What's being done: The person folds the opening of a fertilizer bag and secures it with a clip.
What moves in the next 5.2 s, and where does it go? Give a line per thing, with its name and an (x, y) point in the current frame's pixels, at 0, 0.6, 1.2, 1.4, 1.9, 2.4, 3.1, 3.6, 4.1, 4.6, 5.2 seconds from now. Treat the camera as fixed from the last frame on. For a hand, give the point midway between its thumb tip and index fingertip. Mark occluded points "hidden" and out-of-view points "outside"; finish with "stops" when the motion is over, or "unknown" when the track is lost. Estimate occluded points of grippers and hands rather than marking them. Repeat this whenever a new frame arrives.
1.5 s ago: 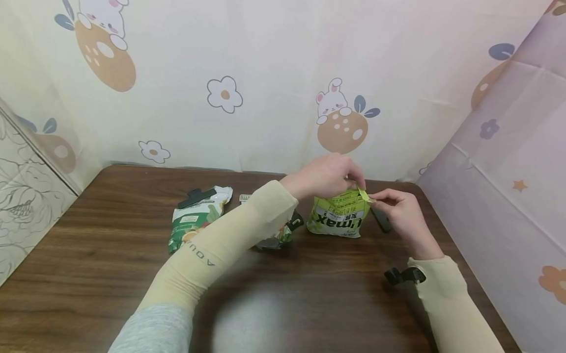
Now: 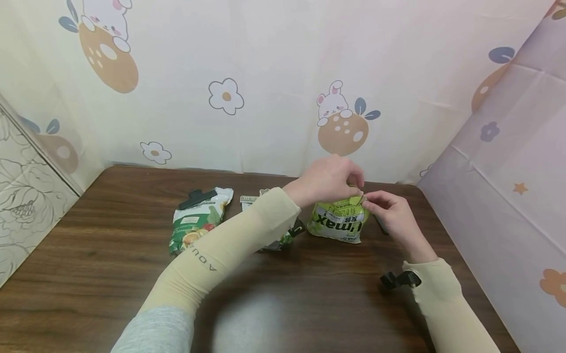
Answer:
right hand: (372, 201) (370, 195) (373, 198) (374, 200) (377, 204) (378, 206) (379, 207) (389, 205) (401, 208) (400, 213) (402, 214)

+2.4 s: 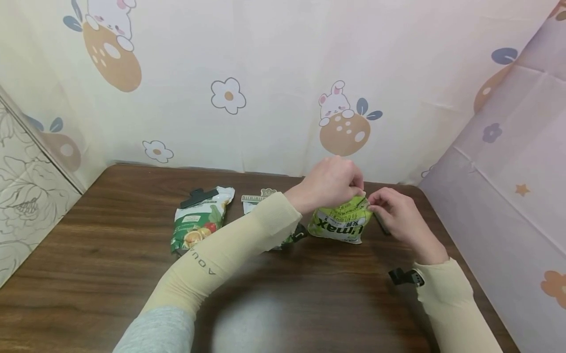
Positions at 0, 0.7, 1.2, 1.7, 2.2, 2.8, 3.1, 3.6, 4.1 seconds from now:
right hand: (379, 206) (380, 208) (390, 206) (402, 209) (402, 213) (403, 215) (403, 213) (401, 213) (403, 207)

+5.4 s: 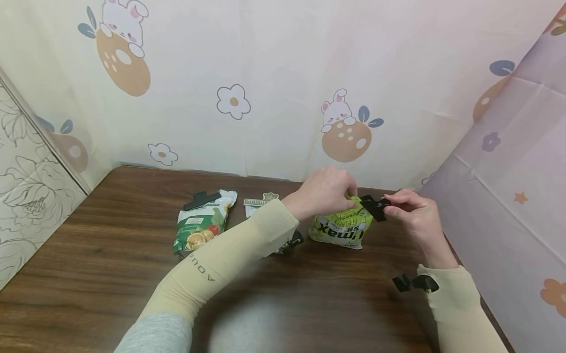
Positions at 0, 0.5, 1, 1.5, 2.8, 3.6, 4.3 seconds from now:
black bag clip: (374, 207) (373, 207) (370, 209) (369, 209) (367, 200) (359, 200) (352, 204)
left hand: (366, 206) (366, 209) (364, 210) (364, 208) (358, 196) (351, 196) (344, 196)
right hand: (394, 202) (392, 206) (390, 206) (387, 204) (375, 213) (371, 218) (368, 219)

